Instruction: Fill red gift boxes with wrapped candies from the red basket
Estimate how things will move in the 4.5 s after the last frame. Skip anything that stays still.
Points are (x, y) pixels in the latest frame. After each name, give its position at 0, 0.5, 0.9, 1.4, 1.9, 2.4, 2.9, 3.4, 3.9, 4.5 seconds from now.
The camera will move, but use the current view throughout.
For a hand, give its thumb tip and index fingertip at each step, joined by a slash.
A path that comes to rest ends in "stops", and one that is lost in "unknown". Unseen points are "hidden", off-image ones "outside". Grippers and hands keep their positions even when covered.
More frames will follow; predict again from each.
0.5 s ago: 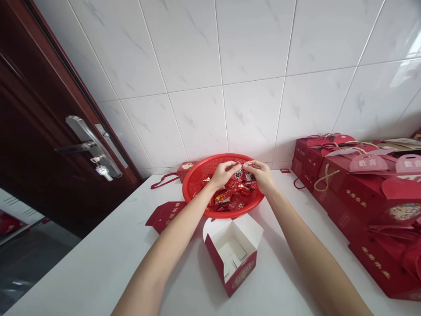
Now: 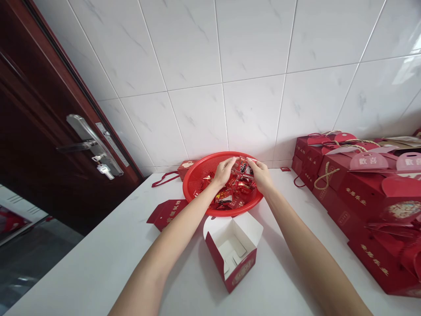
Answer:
handful of wrapped candies: (245, 169) (250, 167) (249, 167) (248, 167) (248, 168) (248, 169) (249, 167) (251, 169) (219, 224) (227, 239)
red wrapped candy: hidden hidden hidden hidden hidden hidden hidden (226, 222) (224, 273) hidden
left hand: (235, 159)/(241, 162) (238, 194)/(242, 190) (231, 175)/(233, 180) (229, 164)/(233, 167) (239, 196)/(246, 193) (240, 198)/(243, 194) (240, 190)/(238, 190) (227, 211)/(228, 204) (205, 257)/(209, 237) (207, 261)/(216, 236)
right hand: (245, 156)/(244, 162) (249, 155)/(248, 160) (248, 156)/(247, 160) (247, 156)/(248, 162) (247, 157)/(247, 162) (247, 158)/(247, 163) (247, 156)/(247, 162) (248, 154)/(244, 160) (219, 218)/(232, 233) (220, 231)/(210, 237)

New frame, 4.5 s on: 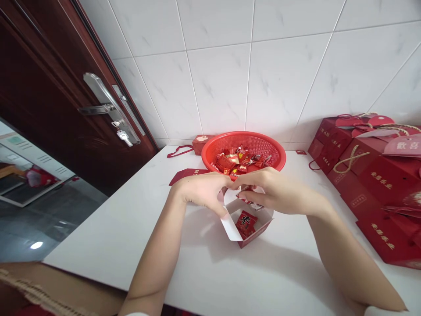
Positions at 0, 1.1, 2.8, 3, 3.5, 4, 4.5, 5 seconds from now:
red gift box: (247, 219) (249, 219) (365, 242) (407, 223) outside outside hidden hidden
left hand: (229, 217)/(235, 199) (236, 212)/(243, 194) (258, 199)/(255, 187) (247, 178)/(244, 171) (247, 178)/(243, 174) (248, 178)/(243, 175) (208, 150)/(207, 148) (189, 178)/(186, 169)
right hand: (244, 193)/(233, 197) (257, 243)/(253, 226) (396, 262)/(395, 216) unknown

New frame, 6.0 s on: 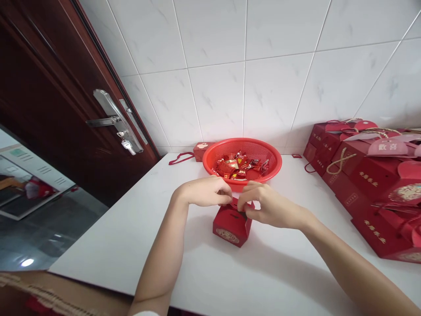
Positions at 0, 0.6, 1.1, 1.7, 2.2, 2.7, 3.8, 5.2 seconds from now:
red gift box: (233, 223) (245, 224) (255, 232) (255, 222) (237, 218) (221, 215) (224, 214) (229, 209)
left hand: (228, 201)/(228, 208) (234, 205)/(238, 202) (243, 210)/(237, 203) (264, 234)/(262, 221) (244, 229)/(238, 202) (228, 208)/(219, 197) (225, 193)/(210, 191) (206, 204)/(217, 195)
right hand: (249, 209)/(241, 218) (259, 208)/(255, 218) unknown

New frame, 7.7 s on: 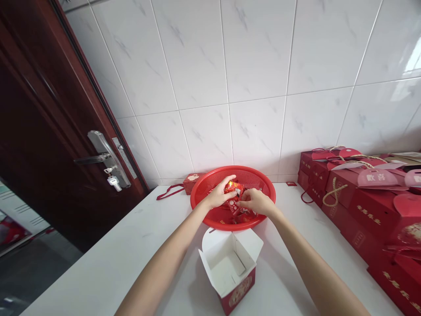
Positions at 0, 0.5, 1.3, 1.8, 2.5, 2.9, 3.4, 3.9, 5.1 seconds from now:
handful of wrapped candies: (239, 203) (238, 204) (237, 185) (237, 185) (252, 183) (251, 185) (254, 185) (254, 185) (255, 180)
left hand: (237, 192)/(236, 176) (238, 192)/(235, 172) (236, 190)/(239, 175) (240, 189)/(233, 199) (232, 212)/(233, 203) (226, 201)/(227, 196) (238, 202)/(246, 203) (237, 189)/(237, 189) (241, 179)/(245, 188)
right hand: (237, 203)/(243, 203) (239, 205)/(245, 207) (241, 184)/(245, 190) (240, 188)/(241, 181) (252, 175)/(257, 181) (250, 177)/(252, 181) (253, 177)/(253, 179) (253, 177)/(253, 178) (255, 173)/(258, 176)

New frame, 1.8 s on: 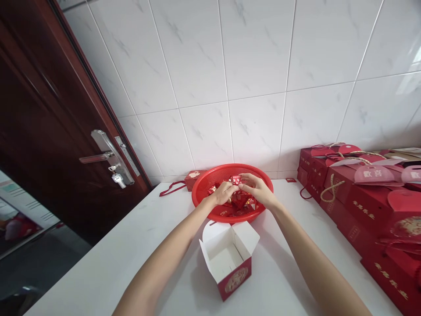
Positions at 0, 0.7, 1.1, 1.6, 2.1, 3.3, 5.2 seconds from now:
handful of wrapped candies: (236, 182) (251, 180) (250, 182) (253, 182) (253, 182) (254, 177) (259, 177)
left hand: (239, 186)/(232, 196) (232, 208)/(233, 199) (226, 197)/(227, 192) (238, 198)/(245, 199) (237, 186)/(237, 186) (240, 177)/(245, 184) (235, 197)/(237, 195)
right hand: (239, 185)/(240, 178) (250, 172)/(256, 178) (249, 174)/(251, 178) (252, 174)/(252, 176) (252, 174)/(252, 175) (254, 170)/(257, 173) (262, 172)/(263, 174)

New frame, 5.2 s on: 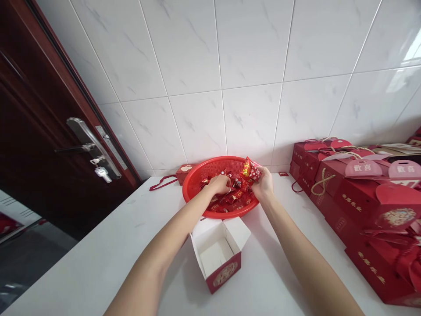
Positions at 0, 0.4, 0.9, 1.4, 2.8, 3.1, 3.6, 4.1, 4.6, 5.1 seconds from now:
handful of wrapped candies: (252, 171) (251, 172) (250, 172) (250, 171) (248, 172) (248, 172) (248, 172) (230, 191) (208, 252) (214, 260)
red wrapped candy: hidden hidden hidden hidden hidden (227, 185) (225, 181) (211, 248) hidden hidden
left hand: (227, 191)/(230, 189) (228, 211)/(232, 199) (236, 203)/(239, 195) (231, 185)/(230, 176) (225, 206)/(223, 201) (229, 194)/(230, 188) (233, 185)/(232, 179) (214, 239)/(215, 219) (188, 263)/(200, 232) (188, 266)/(203, 229)
right hand: (255, 166)/(256, 168) (254, 167)/(255, 167) (254, 166)/(255, 166) (253, 167)/(254, 166) (250, 167)/(250, 167) (251, 167)/(250, 167) (251, 166)/(252, 166) (233, 179)/(233, 183) (213, 229)/(216, 239) (218, 226)/(212, 226)

